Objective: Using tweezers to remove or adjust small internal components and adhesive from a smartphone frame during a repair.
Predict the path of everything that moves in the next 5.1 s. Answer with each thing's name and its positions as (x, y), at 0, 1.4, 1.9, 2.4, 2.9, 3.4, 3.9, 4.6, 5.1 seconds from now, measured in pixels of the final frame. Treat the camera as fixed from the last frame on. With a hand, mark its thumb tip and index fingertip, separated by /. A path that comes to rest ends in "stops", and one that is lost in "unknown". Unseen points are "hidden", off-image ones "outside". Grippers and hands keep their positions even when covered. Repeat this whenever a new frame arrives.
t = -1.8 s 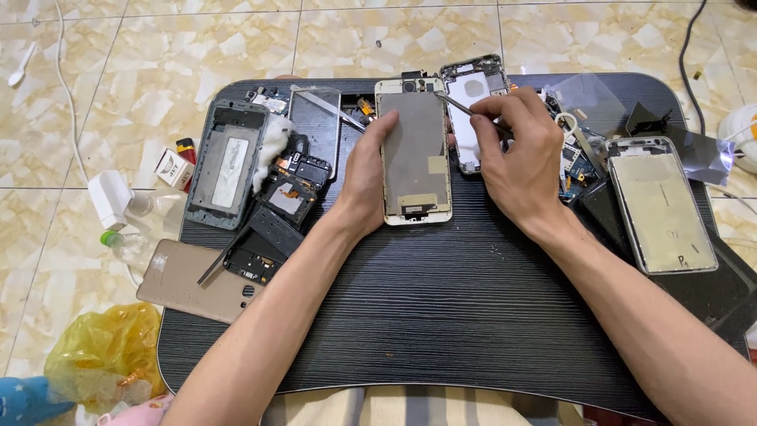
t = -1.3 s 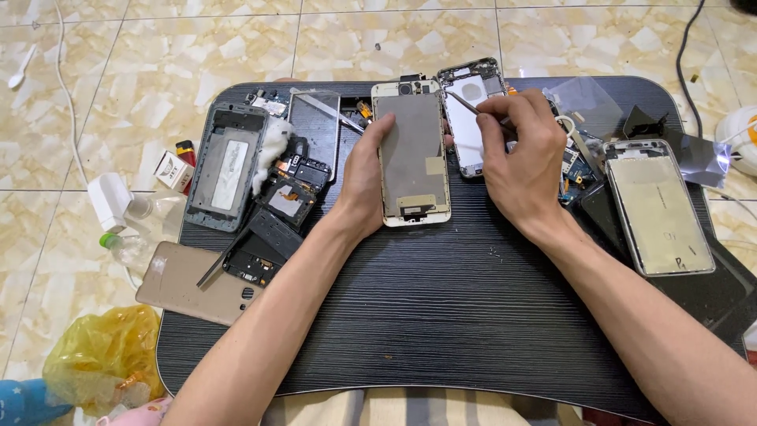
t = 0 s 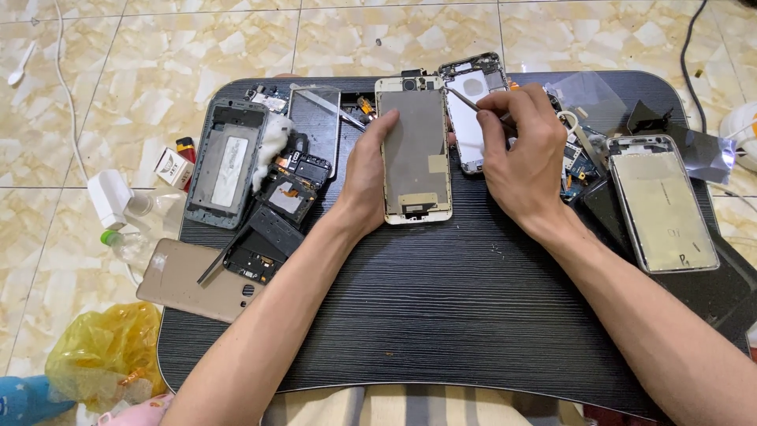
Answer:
left hand: (408, 104)/(424, 111) (381, 108)/(402, 109) (373, 109)/(406, 108) (383, 107)/(409, 106) (382, 106)/(407, 108) (373, 99)/(425, 98) (377, 103)/(429, 100) stops

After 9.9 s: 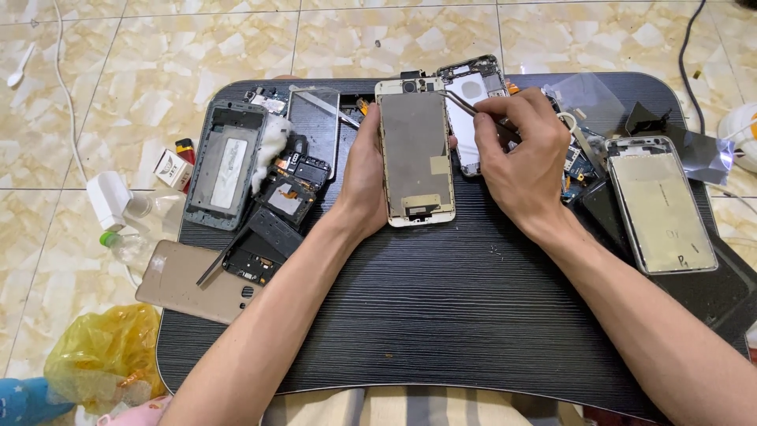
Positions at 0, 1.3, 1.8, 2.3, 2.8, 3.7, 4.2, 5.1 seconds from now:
white-framed phone screen assembly: (415, 150) (417, 148) (417, 149) (416, 151) (416, 151) (417, 148) (418, 149) (425, 165)
left hand: (375, 105)/(426, 101) (378, 107)/(430, 103) (378, 105)/(429, 102) (377, 107)/(429, 102) (376, 107)/(428, 103) (376, 106)/(429, 101) (380, 105)/(426, 98) (406, 106)/(451, 112)
right hand: (482, 115)/(476, 108) (486, 113)/(478, 109) (485, 113)/(477, 110) (482, 114)/(473, 110) (483, 113)/(475, 110) (487, 112)/(478, 107) (476, 115)/(469, 111) (461, 117)/(453, 111)

